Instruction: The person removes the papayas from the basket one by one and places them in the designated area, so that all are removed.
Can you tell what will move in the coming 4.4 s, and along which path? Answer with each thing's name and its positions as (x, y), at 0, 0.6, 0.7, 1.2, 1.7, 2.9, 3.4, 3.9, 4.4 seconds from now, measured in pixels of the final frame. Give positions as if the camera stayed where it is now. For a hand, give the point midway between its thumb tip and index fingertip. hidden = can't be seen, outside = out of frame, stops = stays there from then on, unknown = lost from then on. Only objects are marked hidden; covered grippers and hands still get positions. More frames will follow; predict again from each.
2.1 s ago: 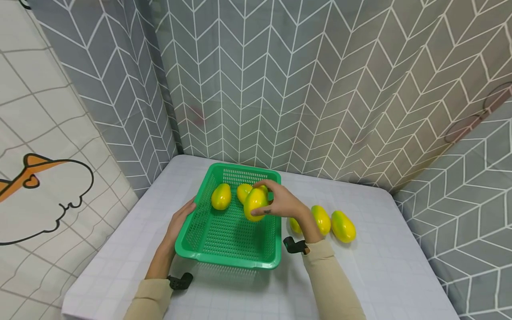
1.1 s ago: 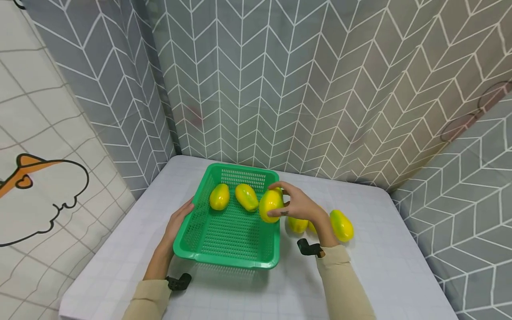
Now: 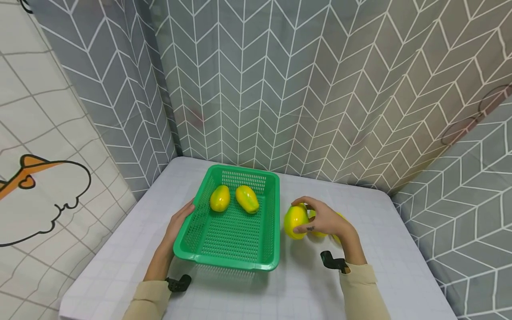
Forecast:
yellow-green papaya: (295, 222) (301, 236) (302, 237) (305, 246) (303, 255) stops
right hand: (292, 220) (298, 232) (298, 233) (301, 243) (299, 253) (299, 258) (303, 253) (303, 234) (300, 215)

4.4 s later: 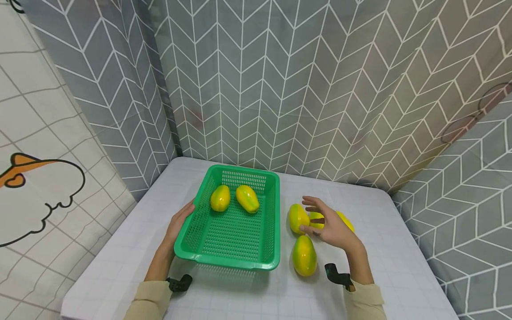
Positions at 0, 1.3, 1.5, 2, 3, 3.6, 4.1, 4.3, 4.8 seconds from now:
right hand: (300, 214) (282, 186) (279, 185) (273, 183) (263, 182) (259, 181) (258, 182) stops

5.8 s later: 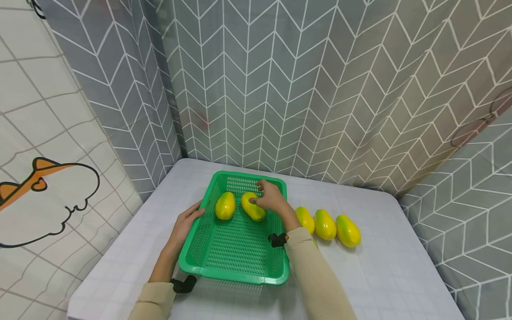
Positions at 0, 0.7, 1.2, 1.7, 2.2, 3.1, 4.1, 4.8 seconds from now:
yellow-green papaya: (253, 206) (252, 207) (252, 206) (252, 202) (253, 197) (268, 186) (303, 196) (325, 210)
right hand: (250, 193) (247, 200) (246, 204) (246, 199) (249, 192) (264, 181) (302, 189) (325, 204)

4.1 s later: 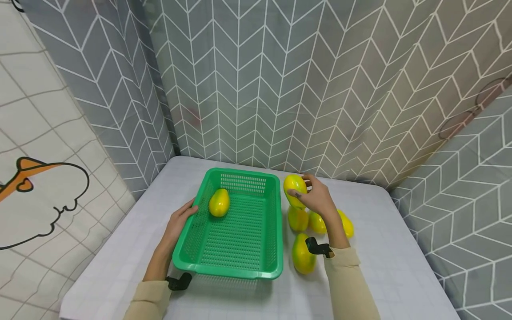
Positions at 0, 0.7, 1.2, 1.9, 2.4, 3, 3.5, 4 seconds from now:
yellow-green papaya: (295, 191) (318, 204) (326, 219) (331, 244) (329, 251) (324, 252) (320, 250) (320, 250)
right hand: (294, 184) (317, 198) (328, 213) (334, 238) (331, 245) (325, 246) (328, 241) (328, 216)

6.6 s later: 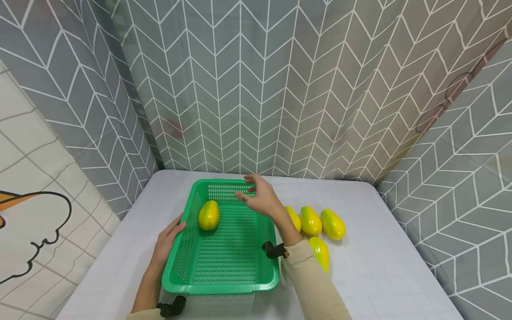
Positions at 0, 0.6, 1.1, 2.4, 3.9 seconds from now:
right hand: (237, 186) (229, 188) (223, 193) (209, 205) (207, 208)

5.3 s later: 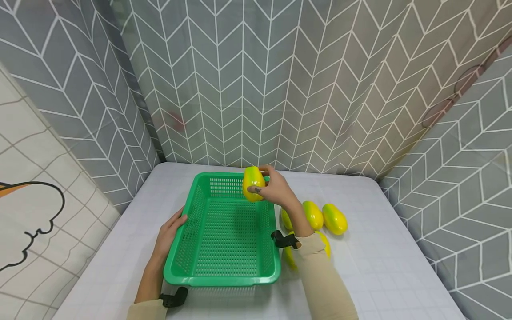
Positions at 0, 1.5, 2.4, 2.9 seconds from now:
yellow-green papaya: (254, 184) (319, 205) (342, 232) (343, 244)
right hand: (252, 179) (320, 200) (343, 228) (343, 239)

